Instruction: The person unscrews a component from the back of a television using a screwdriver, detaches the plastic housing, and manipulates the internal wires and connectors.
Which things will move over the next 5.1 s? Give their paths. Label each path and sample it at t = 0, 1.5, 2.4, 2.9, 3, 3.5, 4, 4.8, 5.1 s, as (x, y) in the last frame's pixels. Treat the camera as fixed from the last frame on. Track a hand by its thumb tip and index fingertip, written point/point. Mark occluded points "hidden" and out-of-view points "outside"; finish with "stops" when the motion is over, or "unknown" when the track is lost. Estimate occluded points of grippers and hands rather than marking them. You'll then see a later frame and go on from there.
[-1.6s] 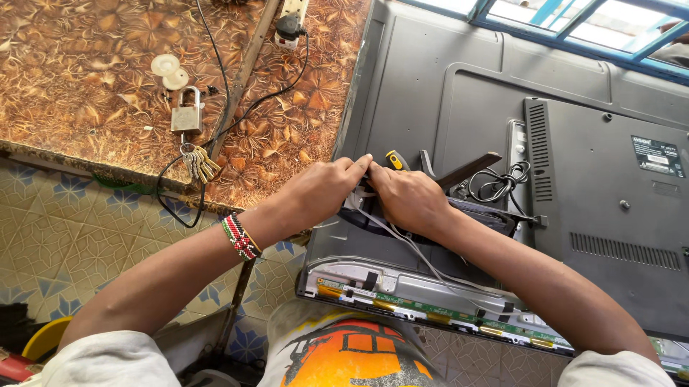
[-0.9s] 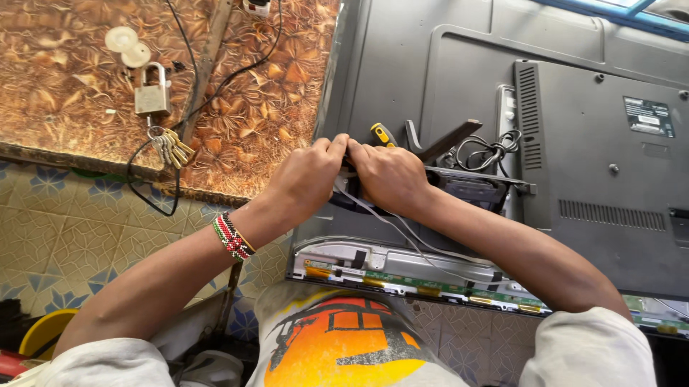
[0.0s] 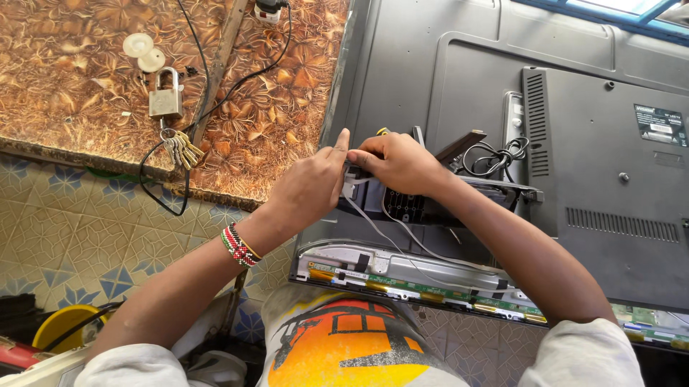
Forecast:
black plastic speaker housing: (433, 200) (428, 205) (426, 203) (424, 208) (424, 209) (426, 208) (423, 208) (420, 209) (424, 202)
grey ribbon cable with white plug: (382, 235) (375, 235) (367, 237) (367, 238) (368, 238) (378, 235) (370, 237) (364, 232) (363, 223)
left hand: (339, 176)/(348, 139) (340, 179)/(347, 147) (334, 180)/(345, 164) (335, 175)/(343, 164) (337, 175)/(344, 165) (334, 172)/(339, 164) (331, 171)/(337, 163) (344, 181)/(339, 163) (352, 188)/(341, 164)
right hand: (353, 160)/(355, 167) (352, 158)/(348, 160) (346, 158)/(344, 159) (344, 154)/(348, 159) (344, 152)/(348, 160) (342, 153)/(350, 155) (343, 161)/(344, 159) stops

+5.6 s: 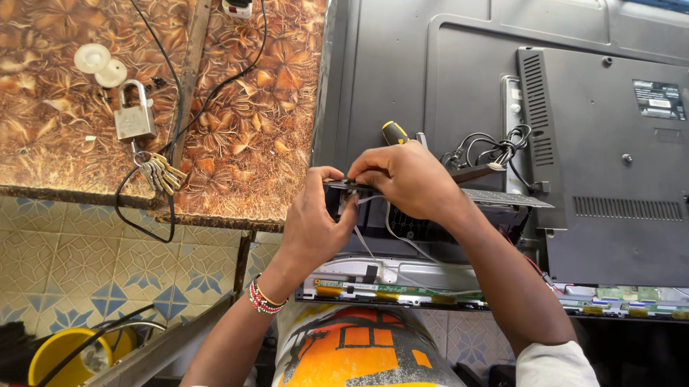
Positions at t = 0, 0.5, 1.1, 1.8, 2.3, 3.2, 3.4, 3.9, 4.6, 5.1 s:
small black button circuit board: (351, 184) (374, 207) (407, 241) (406, 282) (410, 288) (397, 260) (389, 258) (381, 252) (381, 238) (386, 238)
grey ribbon cable with white plug: (368, 250) (353, 217) (413, 278) (436, 315) (438, 317) (497, 303) (497, 305) (492, 307) (488, 311) (493, 313)
left hand: (355, 205)/(340, 183) (338, 190)/(341, 175) (342, 226)/(330, 193) (402, 297)/(432, 276) (409, 303)/(438, 281) (388, 285)/(398, 246) (386, 277)/(398, 247) (382, 267)/(393, 260) (378, 257)/(388, 241) (379, 257)/(392, 238)
right hand: (359, 182)/(349, 182) (352, 244)/(365, 228) (426, 308)/(413, 282) (461, 329)/(449, 311) (462, 326)/(448, 313) (413, 278)/(408, 267) (407, 276)/(405, 264) (394, 266)/(397, 257) (393, 253)/(396, 250) (403, 247)/(401, 247)

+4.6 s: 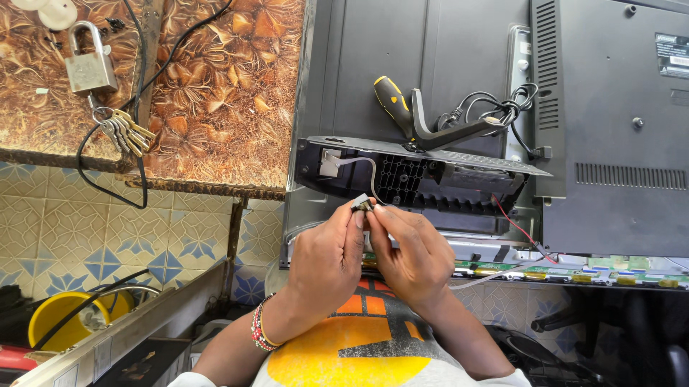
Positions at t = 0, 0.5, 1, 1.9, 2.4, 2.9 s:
small black button circuit board: (362, 204) (367, 204) (371, 227) (373, 245) (335, 230) (305, 277)
grey ribbon cable with white plug: (474, 283) (479, 284) (483, 279) (497, 271) (588, 213) (520, 190)
left hand: (358, 225)/(370, 208) (359, 224)/(375, 204) (372, 248)/(383, 211) (365, 261)/(386, 232) (332, 246)/(349, 219) (295, 282)/(316, 267)
right hand: (374, 221)/(377, 217) (386, 214)/(383, 214) (385, 236)/(388, 238) (401, 245)/(398, 248) (674, 161)/outside (616, 201)/(635, 177)

